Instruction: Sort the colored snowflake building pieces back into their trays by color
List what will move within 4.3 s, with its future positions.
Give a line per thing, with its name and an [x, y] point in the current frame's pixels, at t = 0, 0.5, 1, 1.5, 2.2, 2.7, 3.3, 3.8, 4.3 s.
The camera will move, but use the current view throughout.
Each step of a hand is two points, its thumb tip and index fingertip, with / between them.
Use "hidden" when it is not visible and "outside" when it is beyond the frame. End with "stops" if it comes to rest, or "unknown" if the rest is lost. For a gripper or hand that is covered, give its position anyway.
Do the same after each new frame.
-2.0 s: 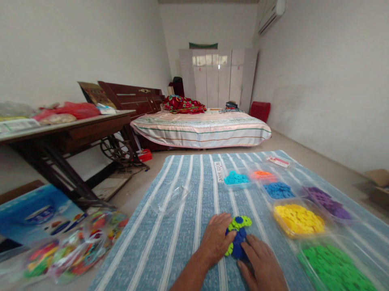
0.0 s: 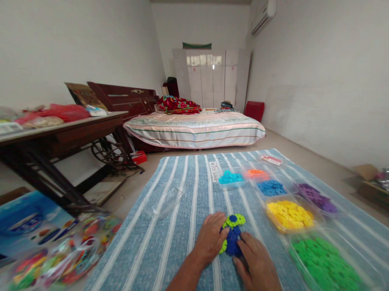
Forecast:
left hand: [227, 230]/[229, 218] [225, 227]/[230, 218] [226, 227]/[230, 218] [236, 243]/[230, 218] [233, 240]/[234, 223] [231, 236]/[233, 224] [235, 244]/[235, 227] [231, 238]/[235, 231] [229, 234]/[235, 227]
right hand: [239, 257]/[236, 243] [240, 257]/[238, 240] [241, 253]/[240, 238] [244, 249]/[242, 237] [245, 247]/[242, 237] stops

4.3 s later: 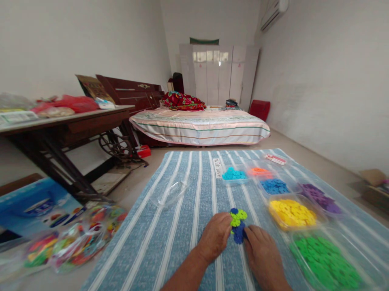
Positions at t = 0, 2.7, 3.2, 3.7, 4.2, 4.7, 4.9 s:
pile of colored snowflake pieces: [238, 225] [239, 222] [240, 223] [240, 226] [233, 222] [233, 219] [236, 214]
left hand: [231, 228]/[237, 221] [229, 223]/[234, 215] [229, 225]/[235, 218] [236, 232]/[236, 218] [230, 213]/[236, 207] [230, 247]/[229, 221] [236, 236]/[238, 214]

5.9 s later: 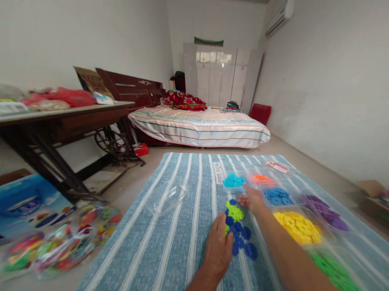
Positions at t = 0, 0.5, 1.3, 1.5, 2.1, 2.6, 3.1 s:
pile of colored snowflake pieces: [238, 228] [234, 232] [230, 232] [229, 229] [230, 228] [231, 231] [231, 237]
clear tray for light blue pieces: [235, 181] [232, 183] [229, 184] [218, 179] stops
clear tray for green pieces: [334, 271] [334, 271] [334, 271] [334, 271] [334, 271] [332, 287] [257, 217]
left hand: [228, 234]/[226, 216] [219, 215]/[212, 205] [219, 216]/[210, 205] [219, 216]/[210, 204] [220, 215]/[214, 204] [219, 214]/[217, 207] [217, 212]/[218, 208]
right hand: [243, 184]/[242, 190] [242, 186]/[243, 183] [242, 183]/[244, 179] [229, 179]/[228, 183] [309, 216]/[313, 218] [363, 289]/outside [283, 212]/[274, 199]

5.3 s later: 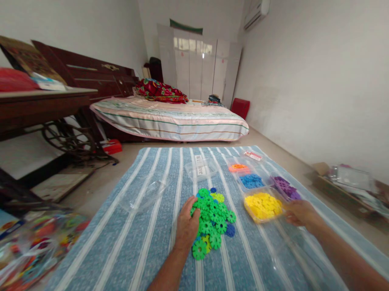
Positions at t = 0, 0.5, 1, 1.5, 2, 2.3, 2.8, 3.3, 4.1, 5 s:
clear tray for yellow pieces: [264, 207] [239, 200] [212, 194] [206, 185] [208, 179] [231, 173] [267, 207] [267, 211] stops
clear tray for blue pieces: [252, 182] [252, 182] [252, 182] [252, 182] [252, 182] [252, 182] [252, 182] [252, 182] [253, 181] [203, 196]
left hand: [196, 209]/[198, 199] [199, 205]/[199, 199] [196, 204]/[189, 195] [197, 203]/[186, 194] [195, 203]/[188, 194] [198, 205]/[192, 196] [196, 205]/[193, 198] [195, 204]/[193, 197] [193, 207]/[192, 200] [188, 202]/[189, 195]
right hand: [283, 204]/[286, 206] [258, 192]/[259, 190] [233, 185]/[231, 182] [226, 184]/[221, 187] [232, 180]/[226, 180] [247, 176]/[246, 173] [283, 207]/[280, 199] [289, 203]/[291, 205] [269, 173]/[268, 173] [217, 176]/[215, 179]

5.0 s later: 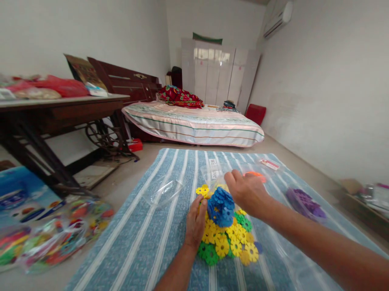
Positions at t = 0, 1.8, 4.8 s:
clear tray for blue pieces: [222, 196] [267, 192] [267, 192]
right hand: [235, 180]/[232, 182] [270, 164]/[273, 165] unknown

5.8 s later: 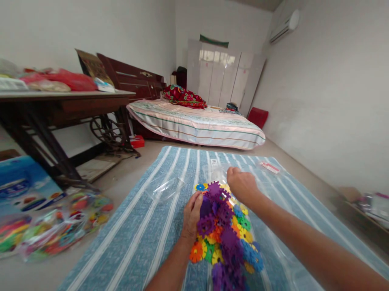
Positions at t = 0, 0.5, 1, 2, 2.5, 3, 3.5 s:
pile of colored snowflake pieces: [222, 232] [222, 232] [222, 232] [217, 233] [215, 231] [211, 224] [207, 220]
clear tray for purple pieces: [219, 183] [273, 198] [313, 209] [311, 210] [311, 210] [311, 210] hidden
left hand: [201, 197]/[203, 193] [205, 198]/[203, 193] [202, 196]/[199, 192] [212, 206]/[202, 198] [216, 196]/[216, 196] unknown

